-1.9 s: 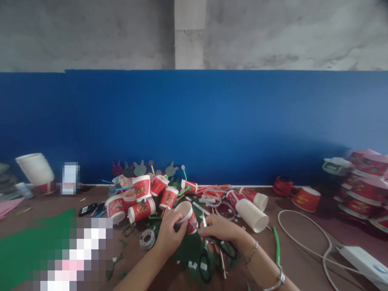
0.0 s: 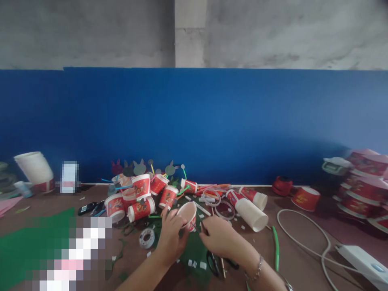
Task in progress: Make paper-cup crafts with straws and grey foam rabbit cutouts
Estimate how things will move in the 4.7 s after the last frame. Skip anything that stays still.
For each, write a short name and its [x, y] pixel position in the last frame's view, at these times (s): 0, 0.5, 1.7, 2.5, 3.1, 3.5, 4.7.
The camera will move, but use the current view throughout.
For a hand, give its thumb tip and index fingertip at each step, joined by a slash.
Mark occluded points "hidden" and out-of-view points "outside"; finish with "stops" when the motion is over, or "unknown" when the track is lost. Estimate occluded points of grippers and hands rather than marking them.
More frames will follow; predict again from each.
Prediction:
black-handled scissors: [212, 251] [208, 246] [208, 236] [207, 239] [208, 236] [208, 239] [210, 249]
right hand: [203, 232]/[207, 240] [197, 231]/[201, 239] [196, 225]/[200, 233] [195, 224]/[198, 236] [195, 225]/[199, 235] [199, 228]/[203, 238] [198, 230]/[200, 237]

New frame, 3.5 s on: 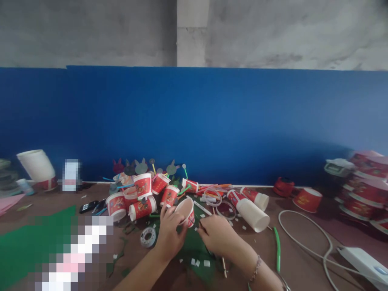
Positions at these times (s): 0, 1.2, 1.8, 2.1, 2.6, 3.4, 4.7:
red and white paper cup: [186, 213] [187, 214] [186, 213] [187, 215] [187, 215] [198, 219] [191, 224]
black-handled scissors: [209, 238] [211, 249] [210, 237] [208, 232] [240, 236] hidden hidden
long wooden stick: [223, 262] [223, 262] [223, 262] [223, 262] [223, 262] [230, 230] [217, 231]
left hand: [184, 220]/[185, 226] [187, 221]/[187, 226] [186, 220]/[187, 227] [188, 222]/[190, 225] [188, 224]/[186, 210] [193, 234]/[187, 205] [196, 242]/[194, 216]
right hand: [200, 228]/[204, 238] [199, 230]/[201, 237] [196, 224]/[197, 234] [202, 229]/[204, 234] [232, 219]/[236, 224] [226, 232]/[224, 231] [209, 238]/[207, 249]

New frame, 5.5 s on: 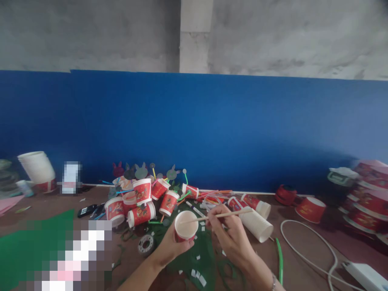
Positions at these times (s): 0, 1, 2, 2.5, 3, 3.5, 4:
red and white paper cup: [186, 227] [183, 226] [185, 231] [188, 231] [204, 257] [196, 240] [192, 246]
long wooden stick: [217, 216] [210, 232] [205, 229] [192, 240] [203, 251] [196, 243] [226, 211]
left hand: [195, 243]/[192, 222] [193, 238]/[192, 229] [199, 244]/[196, 224] [202, 251]/[195, 234] [211, 288]/[212, 241] [205, 257]/[191, 218] [200, 256]/[196, 235]
right hand: [210, 215]/[211, 223] [201, 230]/[197, 233] [195, 229]/[192, 231] [206, 261]/[199, 265] [206, 208]/[200, 229] [202, 211]/[203, 218] [237, 196]/[239, 203]

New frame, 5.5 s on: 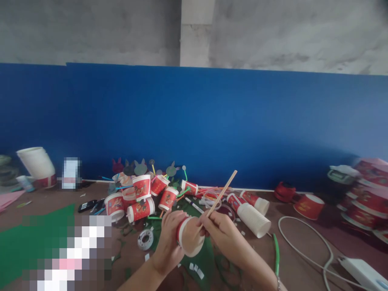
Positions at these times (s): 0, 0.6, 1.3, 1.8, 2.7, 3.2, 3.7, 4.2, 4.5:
red and white paper cup: [190, 235] [191, 242] [189, 234] [185, 219] [178, 214] [172, 211] [190, 225] [191, 229] [191, 230]
long wooden stick: [218, 201] [206, 210] [192, 233] [185, 219] [208, 227] [225, 222] [205, 220] stops
left hand: [188, 234]/[185, 217] [190, 238]/[191, 221] [189, 237]/[186, 217] [190, 228]/[179, 209] [185, 218]/[175, 208] [180, 213]/[173, 209] [198, 230]/[193, 223] [201, 234]/[194, 227] [201, 236]/[195, 227]
right hand: [200, 216]/[198, 229] [195, 227]/[197, 247] [195, 232]/[194, 242] [188, 243]/[194, 256] [213, 232]/[210, 242] [233, 222]/[235, 235] [199, 231]/[193, 227] [199, 230]/[199, 235] [201, 232]/[200, 238]

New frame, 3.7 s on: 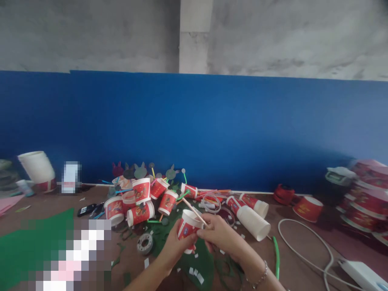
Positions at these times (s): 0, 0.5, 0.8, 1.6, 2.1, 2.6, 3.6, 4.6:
red and white paper cup: [190, 228] [190, 233] [191, 233] [190, 230] [189, 230] [190, 229] [197, 238] [192, 230]
long wooden stick: [205, 223] [204, 225] [205, 226] [205, 226] [204, 225] [205, 225] [206, 216] [212, 200]
left hand: [198, 233]/[193, 226] [200, 237]/[194, 230] [201, 239]/[195, 231] [199, 237]/[192, 230] [199, 236]/[191, 229] [198, 240]/[193, 225] [201, 262]/[195, 227] [193, 242]/[189, 219]
right hand: [199, 234]/[193, 230] [199, 234]/[199, 238] [201, 235]/[200, 241] [198, 235]/[199, 240] [197, 234]/[197, 239] [203, 237]/[197, 236] [201, 226]/[202, 229] [204, 207]/[203, 221]

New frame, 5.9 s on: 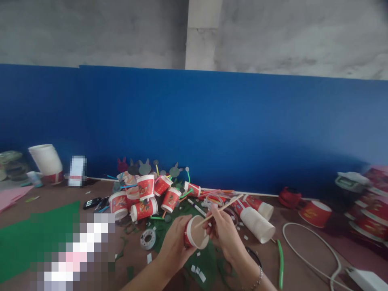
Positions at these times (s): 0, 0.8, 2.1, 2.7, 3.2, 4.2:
red and white paper cup: [196, 232] [195, 230] [199, 233] [192, 220] [192, 223] [192, 223]
long wooden stick: [218, 211] [220, 211] [209, 219] [201, 223] [201, 226] [201, 228]
left hand: [193, 242]/[193, 218] [193, 238]/[191, 215] [195, 245]/[196, 221] [188, 231]/[185, 209] [187, 232]/[189, 212] [187, 233]/[188, 211]
right hand: [210, 203]/[207, 218] [211, 203]/[208, 216] [206, 206]/[204, 222] [191, 233]/[190, 233] [192, 228]/[194, 236] [193, 229]/[194, 241]

